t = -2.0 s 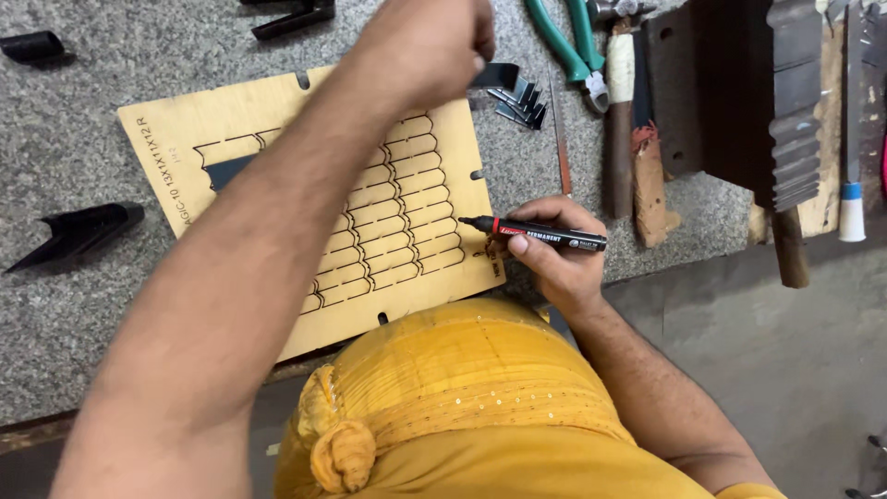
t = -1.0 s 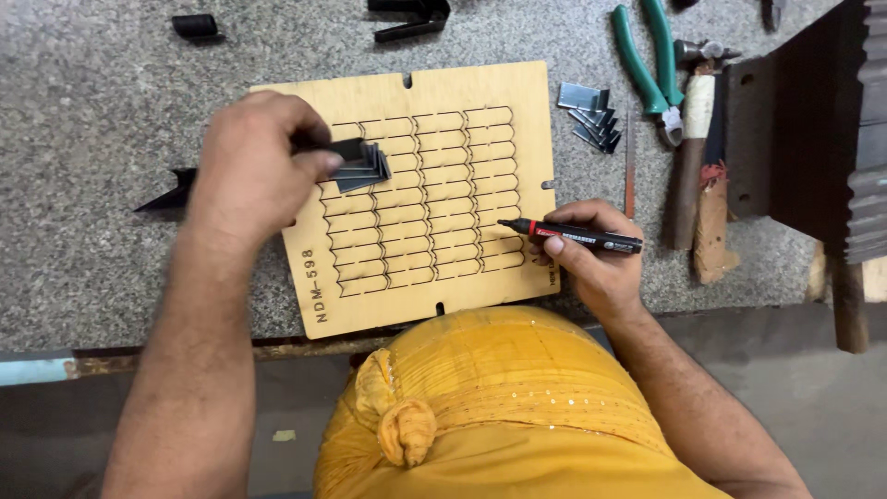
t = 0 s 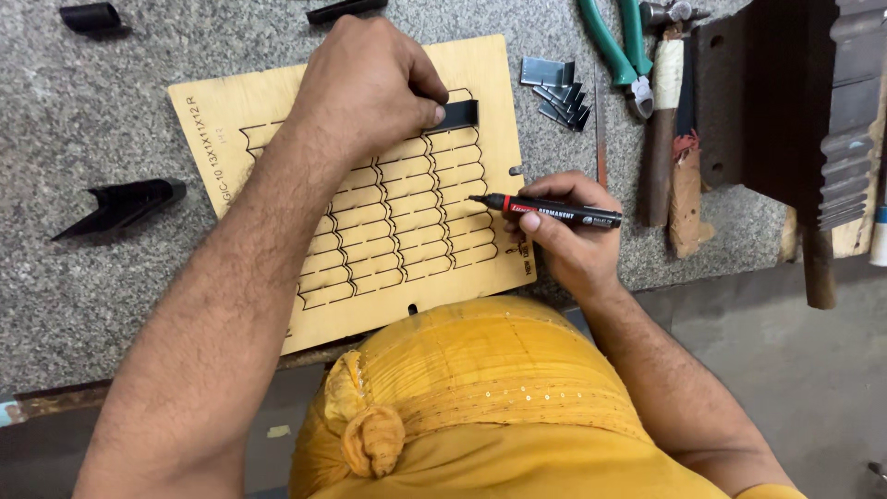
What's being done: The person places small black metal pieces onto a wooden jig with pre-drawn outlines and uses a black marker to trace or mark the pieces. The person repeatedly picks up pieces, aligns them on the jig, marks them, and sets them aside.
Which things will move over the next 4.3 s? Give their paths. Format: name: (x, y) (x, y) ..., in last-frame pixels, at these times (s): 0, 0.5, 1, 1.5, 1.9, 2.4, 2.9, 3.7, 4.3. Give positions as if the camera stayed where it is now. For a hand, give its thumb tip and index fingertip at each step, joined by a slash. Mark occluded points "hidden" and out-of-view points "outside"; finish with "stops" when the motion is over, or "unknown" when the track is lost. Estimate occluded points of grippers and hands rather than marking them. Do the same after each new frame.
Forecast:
black permanent marker with red band: (549, 209) (544, 188) (527, 166) (512, 154) (513, 155) (517, 157) (529, 224) (544, 214) (543, 198)
small bent black metal strip: (452, 116) (450, 113) (450, 113) (450, 110) (451, 111) (452, 113) (471, 83) (582, 43) (582, 43)
left hand: (434, 112)/(438, 88) (433, 109)/(437, 88) (436, 110)/(437, 89) (436, 110)/(434, 89) (436, 112)/(434, 90) (437, 112)/(435, 91) (453, 78)/(452, 61) (279, 46)/(270, 1) (298, 160)/(284, 139)
right hand: (529, 217)/(530, 196) (521, 192)/(525, 169) (507, 172)/(511, 144) (491, 164)/(497, 135) (490, 164)/(496, 136) (494, 163)/(500, 137) (509, 234)/(509, 209) (524, 221)/(524, 198) (526, 209)/(525, 185)

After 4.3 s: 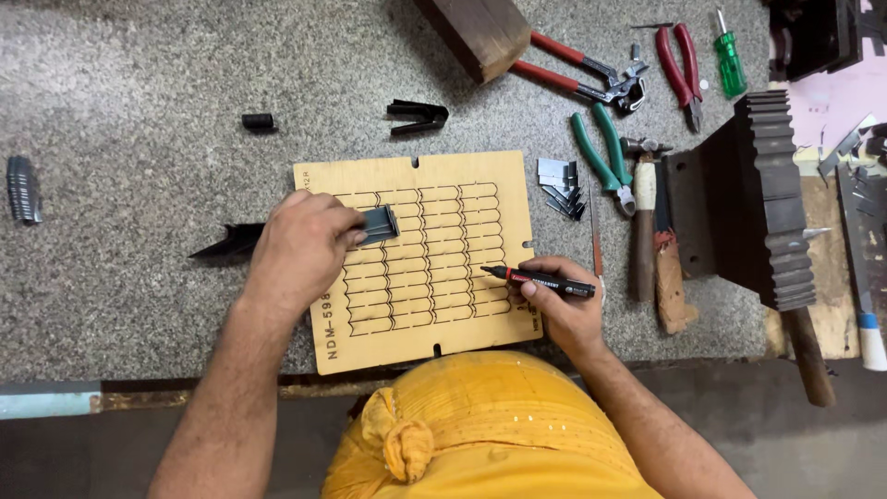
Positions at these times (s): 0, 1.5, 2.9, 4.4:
black permanent marker with red band: (541, 280) (546, 284) (540, 268) (536, 260)
small bent black metal strip: (369, 219) (468, 199) (476, 214) (476, 214)
left hand: (364, 237)/(357, 224) (451, 199)/(459, 182) (461, 213)/(468, 197) (461, 214)/(467, 199)
right hand: (528, 287)/(527, 270) (533, 290)/(530, 272) (528, 273)/(527, 257) (521, 265)/(522, 248)

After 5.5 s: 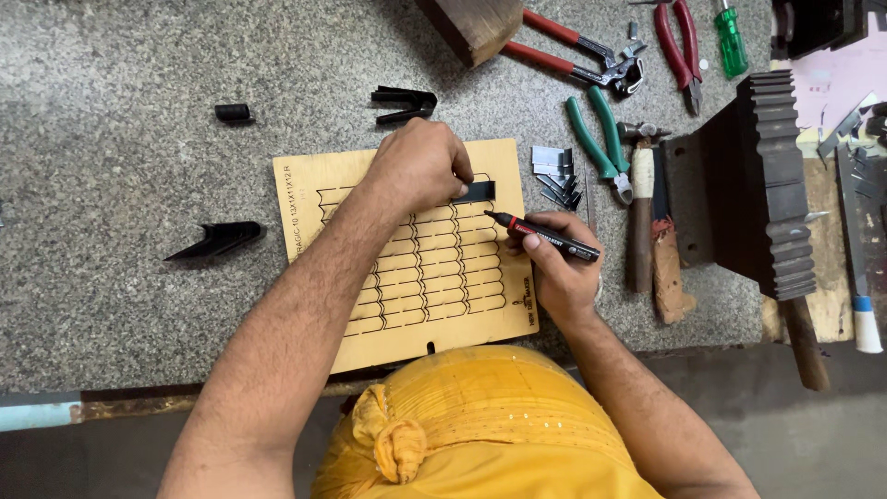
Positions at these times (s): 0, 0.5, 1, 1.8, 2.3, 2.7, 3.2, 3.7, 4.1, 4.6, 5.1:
black permanent marker with red band: (545, 236) (543, 260) (536, 262) (536, 262) (522, 228) (518, 229) (520, 227) (522, 228) (535, 239) (540, 277) (548, 275)
small bent black metal strip: (474, 193) (474, 191) (470, 195) (471, 196) (469, 195) (471, 198) (471, 196) (472, 198) (470, 198) (546, 150) (557, 151)
left hand: (459, 193)/(467, 177) (458, 192)/(466, 175) (455, 194)/(462, 177) (454, 196)/(461, 179) (455, 194)/(460, 179) (452, 197)/(461, 181) (455, 197)/(460, 181) (455, 197)/(461, 181) (455, 197)/(462, 183) (527, 151)/(532, 140) (408, 140)/(397, 112)
right hand: (533, 240)/(533, 221) (529, 264)/(530, 245) (522, 268)/(524, 250) (522, 265)/(523, 248) (507, 236)/(511, 217) (502, 235)/(506, 213) (503, 234)/(506, 214) (506, 233)/(508, 215) (519, 242)/(520, 225) (527, 284)/(527, 264) (535, 283)/(532, 264)

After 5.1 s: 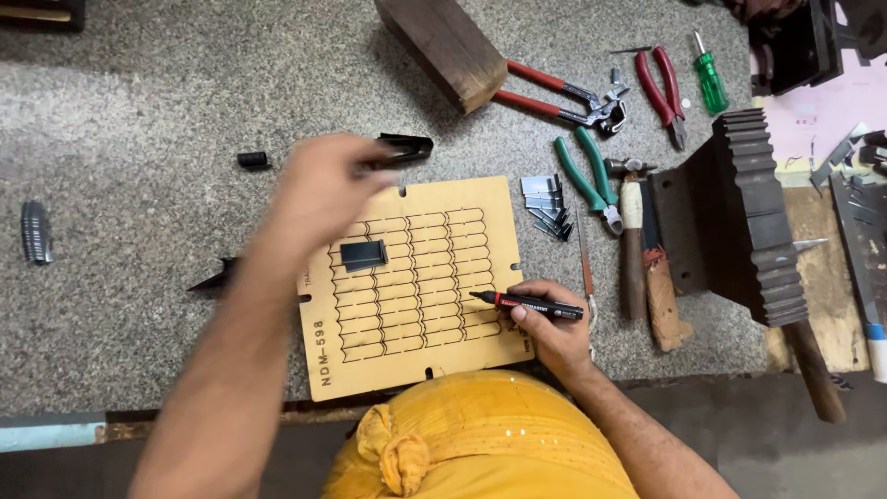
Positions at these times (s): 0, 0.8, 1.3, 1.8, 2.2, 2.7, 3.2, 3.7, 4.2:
small bent black metal strip: (362, 252) (356, 250) (362, 215) (457, 221) stops
left hand: (392, 183)/(383, 159) (356, 252)/(346, 232) (363, 223)/(360, 203) (447, 223)/(449, 205) stops

